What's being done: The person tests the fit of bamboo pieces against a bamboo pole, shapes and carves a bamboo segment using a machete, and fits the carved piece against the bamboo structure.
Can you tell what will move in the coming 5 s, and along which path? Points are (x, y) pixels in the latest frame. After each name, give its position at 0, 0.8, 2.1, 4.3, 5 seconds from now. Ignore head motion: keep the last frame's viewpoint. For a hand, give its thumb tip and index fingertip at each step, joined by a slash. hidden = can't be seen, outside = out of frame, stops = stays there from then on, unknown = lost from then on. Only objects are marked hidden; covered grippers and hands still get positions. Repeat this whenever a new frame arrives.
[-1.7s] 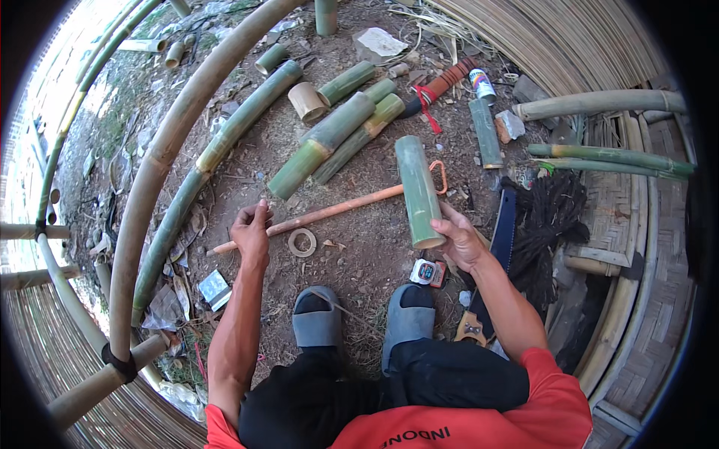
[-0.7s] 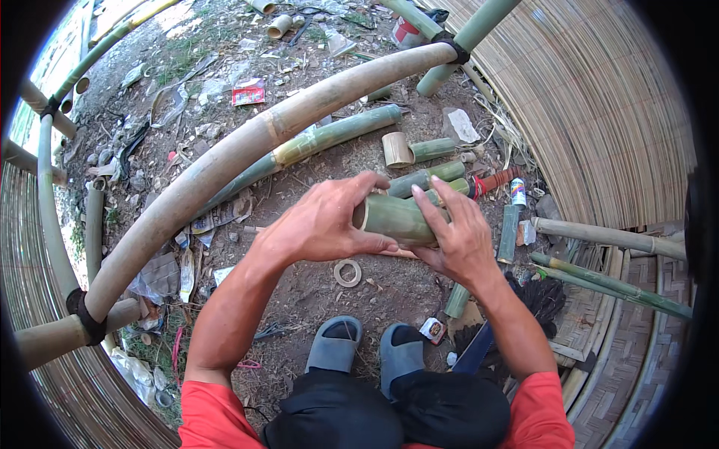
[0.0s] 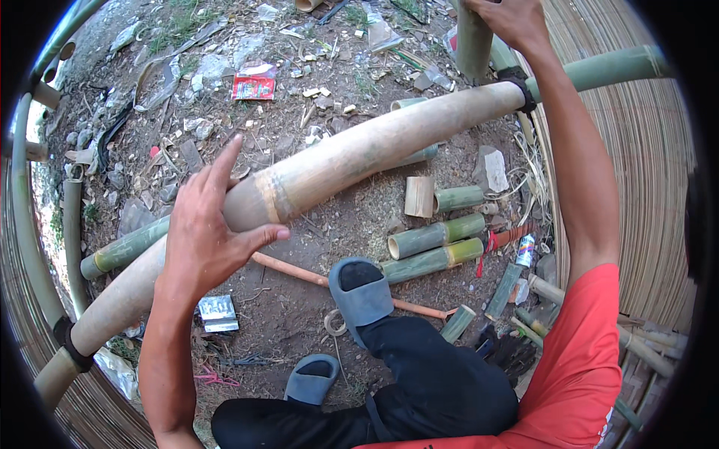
green bamboo segment with yellowish node: (474, 39) (463, 71) (468, 71) (305, 293) (282, 274)
left hand: (280, 236)/(237, 136) (283, 247)/(237, 163) (281, 262)/(233, 164) (300, 330)/(287, 294) (273, 329)/(250, 307)
right hand: outside (445, 56)/(469, 48) (450, 54)/(475, 45) (479, 333)/(494, 324) (466, 233)/(466, 243)

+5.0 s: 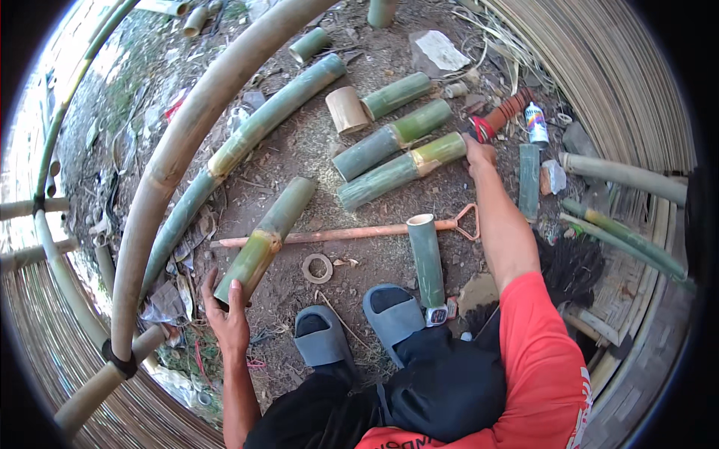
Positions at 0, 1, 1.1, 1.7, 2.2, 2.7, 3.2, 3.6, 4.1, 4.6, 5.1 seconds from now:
green bamboo segment with yellowish node: (265, 240) (319, 203) (319, 203) (319, 203) (319, 203) (298, 249) (291, 286) (299, 301) (301, 299) stops
machete with black handle: (473, 139) (399, 264) (397, 263) hidden hidden (367, 240) (288, 297) (280, 315) (298, 296) (286, 288) (280, 297)
brown machete sheath with red cord: (503, 113) (234, 342) (231, 349) (240, 430) (236, 386) stops
left hand: (232, 283)/(218, 270) (248, 289)/(267, 297) (241, 294)/(259, 300) (250, 432)/(261, 419) (284, 315)/(289, 313) (249, 278)/(242, 293) (251, 344)/(257, 351) (294, 361)/(294, 351) (297, 360)/(288, 344) (303, 359)/(283, 337) (306, 360)/(277, 334)
right hand: (461, 133)/(471, 146) (398, 266)/(384, 260) (398, 265)/(384, 260) (440, 248)/(438, 237) (440, 247)/(439, 234) (407, 277)/(419, 267) (341, 307)/(364, 294) (337, 317)/(367, 303) (346, 309)/(373, 297) (338, 304)/(369, 290) (330, 311)/(365, 294)

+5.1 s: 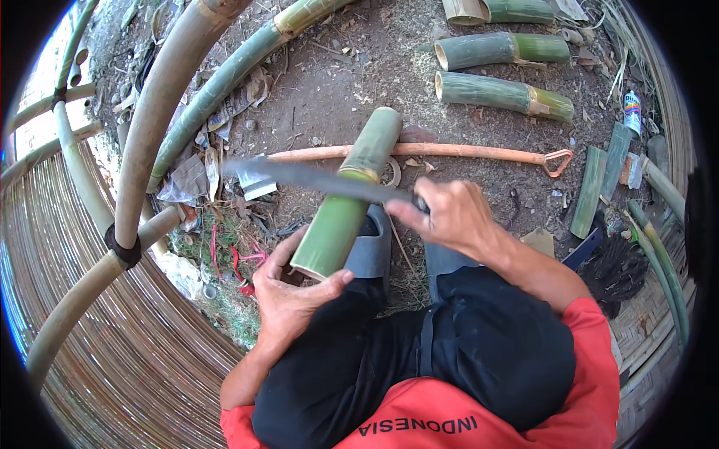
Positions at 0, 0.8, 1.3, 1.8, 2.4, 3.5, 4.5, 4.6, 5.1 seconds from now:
green bamboo segment with yellowish node: (352, 191) (356, 194) (362, 190) (376, 192) (382, 195) (408, 201) (424, 204) (420, 203) (418, 204)
machete with black handle: (335, 184) (342, 182) (338, 181) (355, 162) (346, 203) (397, 157) (407, 177) (381, 250) (399, 179)
left hand: (349, 275)/(315, 233) (357, 279)/(309, 233) (348, 275)/(308, 237) (360, 286)/(336, 254) (358, 292)/(360, 269) (388, 300)/(400, 301) (398, 314)/(427, 307) (396, 315)/(425, 307) (397, 311)/(427, 299)
right hand: (393, 216)/(435, 206) (410, 215)/(445, 206) (406, 209)/(444, 202) (420, 203)/(451, 199) (423, 207)/(452, 196) (448, 198)/(479, 202) (466, 227)/(505, 226) (462, 250)/(501, 238) (470, 209)/(495, 204)

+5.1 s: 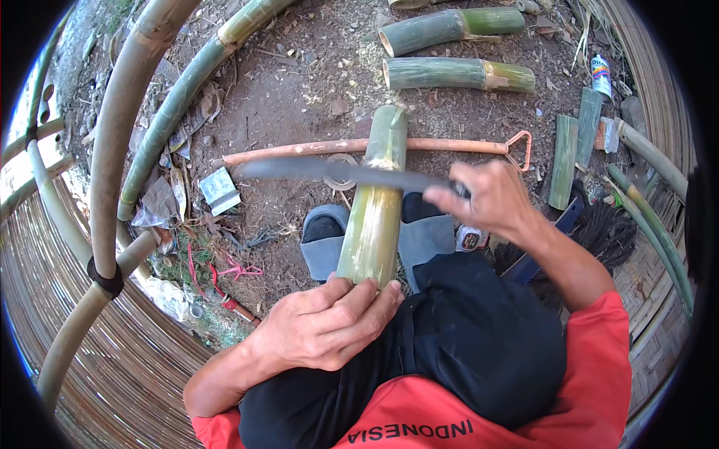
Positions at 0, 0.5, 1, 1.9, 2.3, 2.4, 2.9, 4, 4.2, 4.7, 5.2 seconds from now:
green bamboo segment with yellowish node: (376, 196) (307, 164) (295, 156) (227, 225) (225, 217) (226, 216) (218, 217) (212, 214) (210, 217) (213, 208) (211, 219)
machete with black handle: (354, 174) (413, 116) (435, 125) (500, 116) (443, 76) (447, 78) (521, 97) (566, 122) (563, 117) (561, 118) (554, 116)
left hand: (364, 310)/(392, 295) (274, 252)/(229, 215) (292, 221)/(276, 210) (230, 267)/(231, 277) (242, 250)/(212, 258) (245, 251)/(213, 259) (205, 238)/(181, 248) (233, 251)/(201, 246) (231, 252)/(201, 250) (233, 240)/(200, 235) (236, 259)/(209, 255)
right hand: (431, 195)/(461, 186) (450, 154)/(461, 160) (449, 155)/(460, 130) (490, 127)/(507, 122) (450, 137)/(466, 127) (450, 139)/(467, 129) (478, 143)/(479, 146) (531, 143)/(548, 154) (526, 143)/(552, 151) (519, 157)/(546, 155) (514, 152)/(539, 152)

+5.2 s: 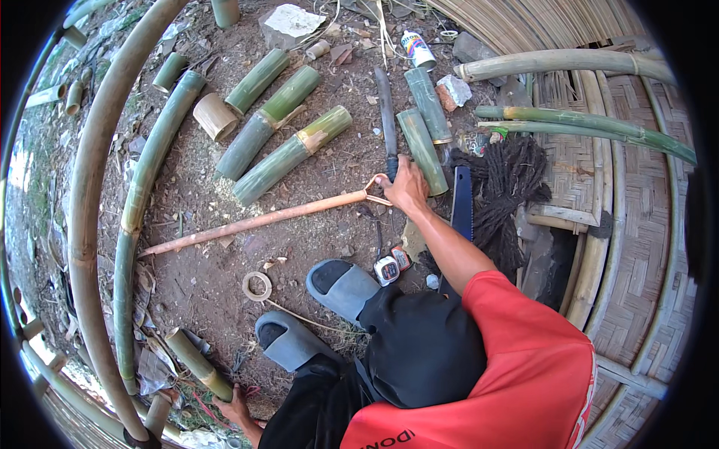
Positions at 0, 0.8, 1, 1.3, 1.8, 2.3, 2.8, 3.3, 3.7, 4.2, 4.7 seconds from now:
green bamboo segment with yellowish node: (199, 364) (197, 373) (221, 333) (248, 289) (238, 280) (228, 268) (260, 282) (286, 276) (264, 287) stops
machete with black handle: (388, 123) (388, 123) (388, 123) (388, 123) (396, 130) (439, 161) (331, 220) (315, 219) (287, 223) (278, 224) (277, 212)
orange metal rod with loop handle: (267, 218) (251, 192) (244, 173) (234, 184) (234, 178) stops
grey-green bamboo segment with pale node: (292, 155) (292, 155) (276, 132) (270, 136) stops
left hand: (236, 386)/(214, 393) (192, 428)/(189, 419) (196, 384)/(190, 372) (223, 335)/(217, 324) (239, 324)/(204, 304) (208, 309)/(201, 292) (251, 322)/(229, 305) (281, 314)/(264, 297) (260, 326)/(236, 313) (256, 322)/(235, 309) (255, 326)/(231, 313)
right hand: (381, 178)/(403, 161) (299, 175)/(298, 163) (284, 153)/(284, 137) (295, 165)/(309, 136) (397, 176)/(409, 161) (406, 249)/(417, 251) (352, 285)/(357, 283) (349, 268)/(352, 271) (321, 265)/(333, 276) (318, 257)/(328, 272) (329, 262)/(335, 277)

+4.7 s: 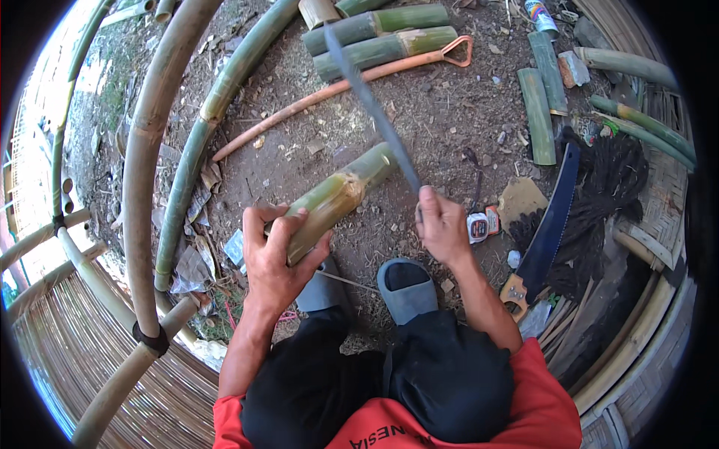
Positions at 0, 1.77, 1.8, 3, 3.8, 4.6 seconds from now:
green bamboo segment with yellowish node: (339, 195) (337, 203) (327, 202) (337, 208) (341, 209) (321, 199)
machete with black handle: (380, 121) (383, 160) (367, 148) (359, 129) (353, 142) (427, 184)
left hand: (320, 238)/(297, 213) (319, 243)/(293, 223) (315, 243)/(289, 224) (314, 250)/(287, 236) (318, 250)/(289, 237) (280, 246)/(264, 216)
right hand: (426, 189)/(425, 213) (414, 196)/(422, 207) (412, 194)/(420, 204) (409, 204)/(418, 217) (411, 207)/(427, 223) (409, 228)/(422, 234)

